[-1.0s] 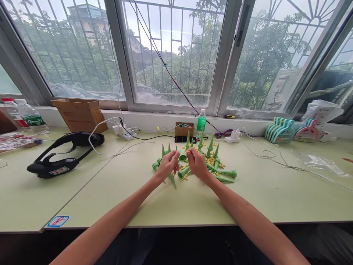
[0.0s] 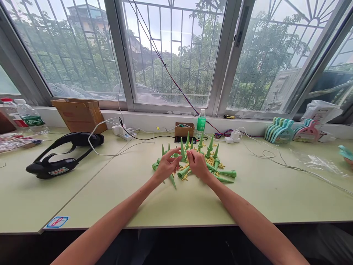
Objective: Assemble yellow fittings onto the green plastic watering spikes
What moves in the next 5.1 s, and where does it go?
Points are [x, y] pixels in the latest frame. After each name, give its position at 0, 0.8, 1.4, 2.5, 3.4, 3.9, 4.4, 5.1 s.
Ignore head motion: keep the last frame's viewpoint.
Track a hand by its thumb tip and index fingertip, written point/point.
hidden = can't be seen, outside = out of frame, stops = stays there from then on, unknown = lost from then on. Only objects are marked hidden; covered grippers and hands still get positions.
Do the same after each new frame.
green plastic watering spike: [183, 151] [180, 155] stops
left hand: [182, 157]/[182, 148] [178, 152]/[181, 166] [182, 154]/[183, 167] [186, 162]/[180, 161] [183, 160]/[180, 160] [181, 159]/[181, 154] [178, 151]/[176, 158] [180, 154]/[180, 158]

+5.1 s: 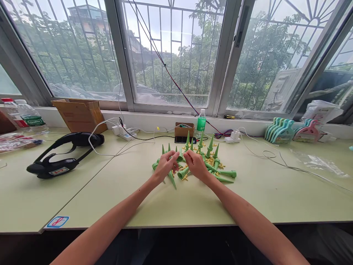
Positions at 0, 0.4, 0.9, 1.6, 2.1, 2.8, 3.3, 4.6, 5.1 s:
green plastic watering spike: [179, 157] [181, 153] stops

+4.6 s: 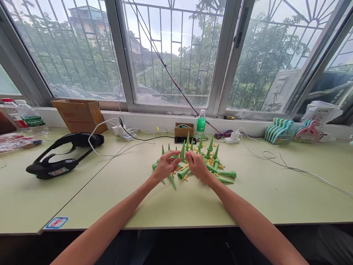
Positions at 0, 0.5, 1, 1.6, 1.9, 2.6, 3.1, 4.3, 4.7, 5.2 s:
left hand: [183, 158]/[183, 154] [182, 158]/[182, 153] [182, 158]/[183, 153] [182, 159]/[182, 153] [183, 159]/[183, 154] [183, 159]/[183, 153] [183, 159]/[183, 154] [183, 159]/[181, 153] [183, 155]/[180, 154] [179, 152]/[180, 156]

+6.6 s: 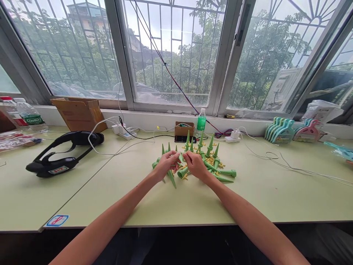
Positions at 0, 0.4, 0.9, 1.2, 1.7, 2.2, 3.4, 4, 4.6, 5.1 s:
left hand: [181, 153]/[179, 157] [184, 157]/[181, 156] [185, 160]/[183, 158] [185, 161]/[183, 157] [184, 158]/[181, 156] [181, 152]/[179, 155] [183, 156]/[184, 160] [185, 159]/[183, 158] [182, 156]/[183, 153] [179, 150]/[181, 160]

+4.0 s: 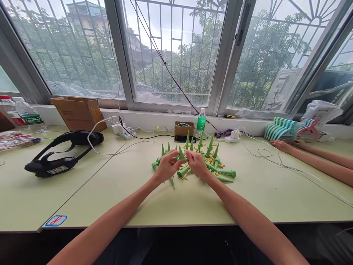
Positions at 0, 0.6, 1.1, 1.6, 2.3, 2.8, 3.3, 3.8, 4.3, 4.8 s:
left hand: [185, 159]/[183, 158] [182, 155]/[183, 153] [179, 150]/[180, 160] [182, 156]/[181, 159] stops

